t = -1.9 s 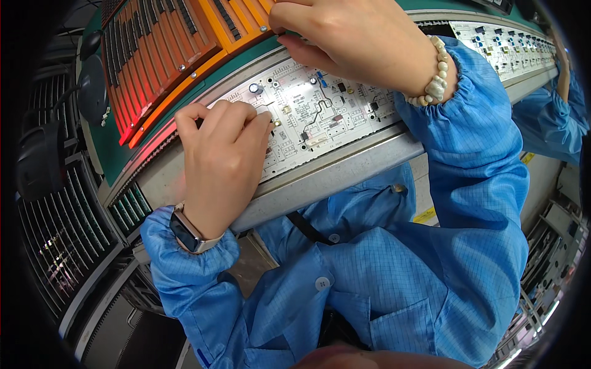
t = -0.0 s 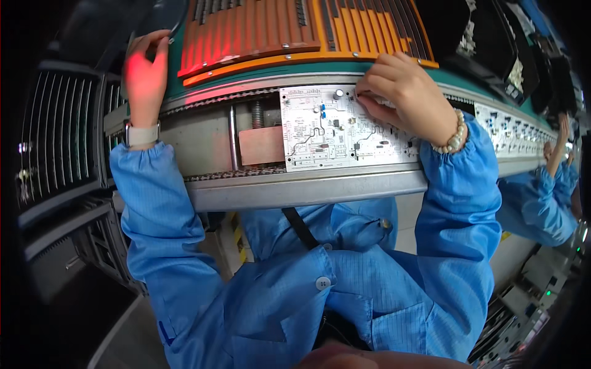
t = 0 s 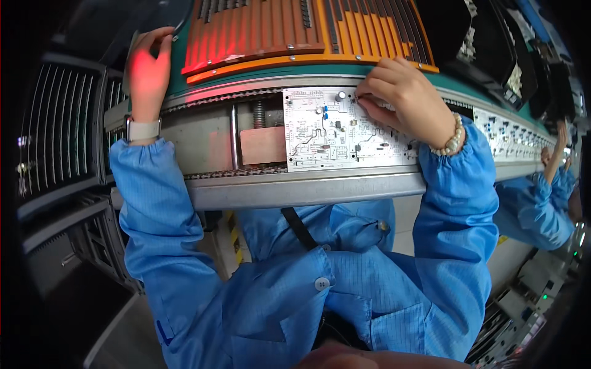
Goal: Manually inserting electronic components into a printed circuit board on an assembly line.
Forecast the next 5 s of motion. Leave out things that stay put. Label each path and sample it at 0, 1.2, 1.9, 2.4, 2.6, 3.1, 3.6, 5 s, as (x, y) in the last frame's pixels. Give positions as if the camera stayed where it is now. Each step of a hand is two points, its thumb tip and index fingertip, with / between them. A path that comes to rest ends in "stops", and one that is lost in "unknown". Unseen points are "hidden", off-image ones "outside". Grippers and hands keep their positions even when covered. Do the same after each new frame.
small white component: hidden hidden hidden hidden hidden (264, 53) (310, 124) (320, 125)
small black chip: (357, 98) (306, 140) (306, 151) (307, 151) (321, 151) stops
left hand: (168, 35)/(169, 28) (173, 48)/(172, 45) (169, 38)/(165, 39) (164, 35)/(162, 32) (160, 34)/(157, 30) (250, 55)/(255, 41) (296, 131)/(300, 118) (298, 120)/(308, 106)
right hand: (365, 101)/(365, 92) (328, 144)/(321, 135) (324, 155)/(323, 148) (335, 164)/(319, 151) (411, 84)/(391, 60) (456, 43)/(453, 34) (449, 41)/(451, 36) (460, 69)/(460, 56)

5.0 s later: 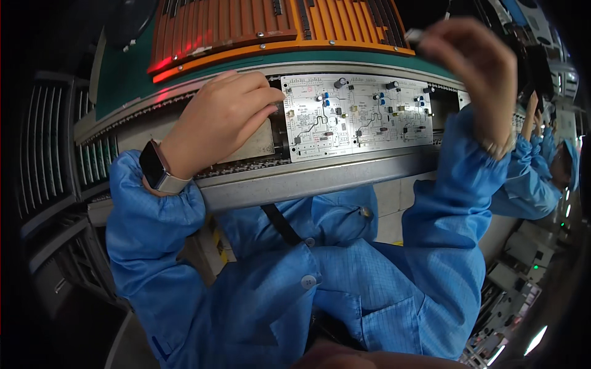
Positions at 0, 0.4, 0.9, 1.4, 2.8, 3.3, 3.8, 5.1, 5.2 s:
white printed circuit board: hidden hidden hidden hidden hidden (161, 212) (188, 267) (127, 121) (123, 100)
white plastic connector: (414, 36) (320, 145) (321, 146) hidden hidden hidden hidden hidden hidden
left hand: (268, 111)/(276, 96) (265, 114)/(275, 96) (261, 105)/(267, 92) (256, 81)/(257, 74) (145, 226)/(148, 218) (174, 224)/(171, 222) (178, 273)/(178, 262) (84, 197)/(85, 166) (79, 194)/(83, 162)
right hand: (433, 49)/(432, 36) (326, 149)/(324, 140) (327, 149)/(324, 141) (334, 140)/(329, 134) (301, 188)/(300, 188) (300, 190)/(299, 190) (286, 208)/(284, 207) (195, 85)/(176, 93) (178, 72)/(162, 79)

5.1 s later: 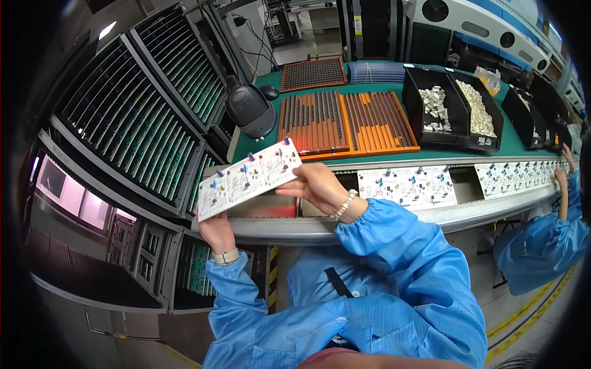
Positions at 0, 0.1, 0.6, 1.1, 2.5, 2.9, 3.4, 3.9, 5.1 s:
white printed circuit board: (249, 179) (249, 168) (235, 157) (253, 147) (300, 135) (300, 193) (295, 195) (298, 197) (317, 192)
left hand: (194, 209)/(202, 195) (190, 206)/(201, 192) (191, 194)/(196, 186) (202, 187)/(205, 176) (238, 171)/(244, 161) (240, 202)/(240, 190) (241, 205)/(241, 193) (246, 208)/(245, 196) (329, 149)/(337, 139)
right hand: (294, 168)/(283, 172) (286, 161)/(276, 164) (265, 146)/(255, 149) (289, 131)/(279, 135) (347, 117)/(335, 124) (336, 212)/(354, 216) (323, 217)/(352, 219) (329, 217)/(353, 217) (359, 146)/(356, 140)

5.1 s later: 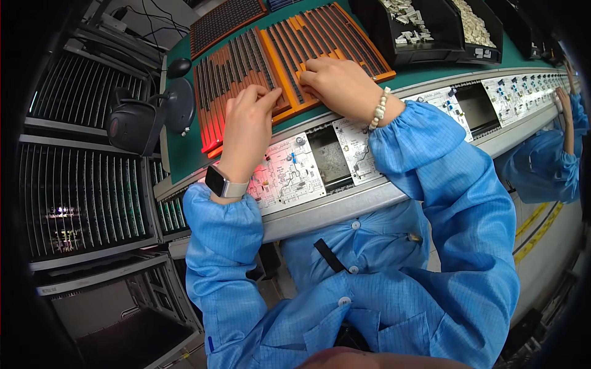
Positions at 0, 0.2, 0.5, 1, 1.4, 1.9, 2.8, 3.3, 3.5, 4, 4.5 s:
small black chip: hidden hidden hidden (299, 90) (297, 92) (295, 95) (295, 92) (296, 119) (299, 166) (303, 175) (295, 192)
left hand: (269, 108)/(276, 91) (270, 101)/(273, 93) (270, 103)/(271, 99) (302, 172)/(305, 164) (301, 170)/(302, 159) (302, 173)/(303, 162) (304, 168)/(305, 165) (274, 163)/(279, 149) (219, 132)/(221, 124) (191, 131)/(190, 123) (191, 136)/(188, 130)
right hand: (311, 87)/(304, 80) (305, 88)/(305, 80) (303, 88)/(305, 81) (304, 93)/(305, 83) (302, 97)/(303, 84) (301, 97)/(301, 84) (302, 92)/(308, 86) (306, 123)/(304, 111) (308, 169)/(307, 159) (315, 176)/(308, 168) (303, 193)/(299, 188)

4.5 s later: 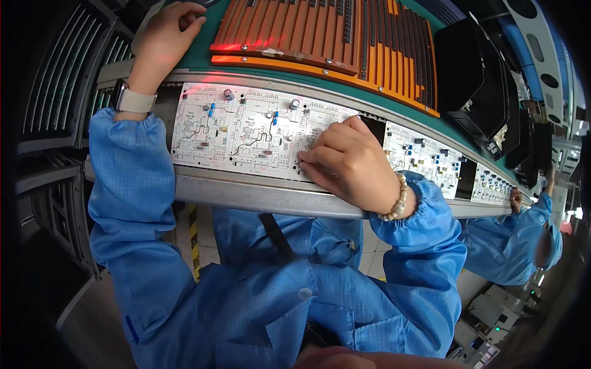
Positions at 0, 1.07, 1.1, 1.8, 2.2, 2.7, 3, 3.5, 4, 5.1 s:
small black chip: (300, 161) (321, 162) stops
small black chip: hidden hidden hidden hidden hidden hidden hidden (348, 48) (305, 130) (308, 138)
small black chip: hidden hidden hidden hidden hidden hidden hidden (372, 76) (324, 136) (328, 136)
left hand: (195, 20)/(196, 12) (261, 26)/(260, 17) (281, 31)/(284, 20) (317, 47)/(341, 34) (322, 51)/(338, 40) (330, 49)/(335, 39) (339, 45)/(338, 40) (343, 49)/(337, 43) (294, 136)/(296, 128) (296, 143)/(295, 136)
right hand: (308, 166)/(310, 159) (353, 129)/(344, 114) (365, 111)/(358, 97) (366, 75)/(369, 68) (368, 76)/(369, 69) (367, 76)/(370, 69) (365, 76)/(368, 71) (376, 80)/(379, 73) (333, 138)/(334, 129) (335, 138)/(334, 129)

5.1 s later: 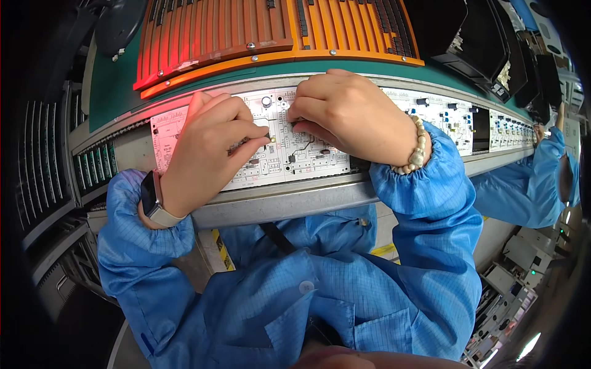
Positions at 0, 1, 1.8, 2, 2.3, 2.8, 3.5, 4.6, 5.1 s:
small black chip: (294, 124) (290, 122) (293, 121) (294, 121) (303, 120) (314, 110) (254, 156) (268, 150) (262, 157)
left hand: (259, 142)/(256, 136) (257, 140)/(257, 133) (267, 163)/(276, 142) (256, 149)/(262, 131) (141, 54)/(144, 40) (133, 42)/(128, 44) (116, 46)/(111, 44) (119, 40)/(121, 42) (122, 41)/(122, 45)
right hand: (303, 124)/(298, 114) (296, 121)/(299, 111) (300, 123)/(301, 112) (303, 122)/(305, 113) (311, 125)/(309, 114) (324, 123)/(319, 109) (265, 163)/(258, 152) (285, 153)/(274, 144) (283, 153)/(261, 148)

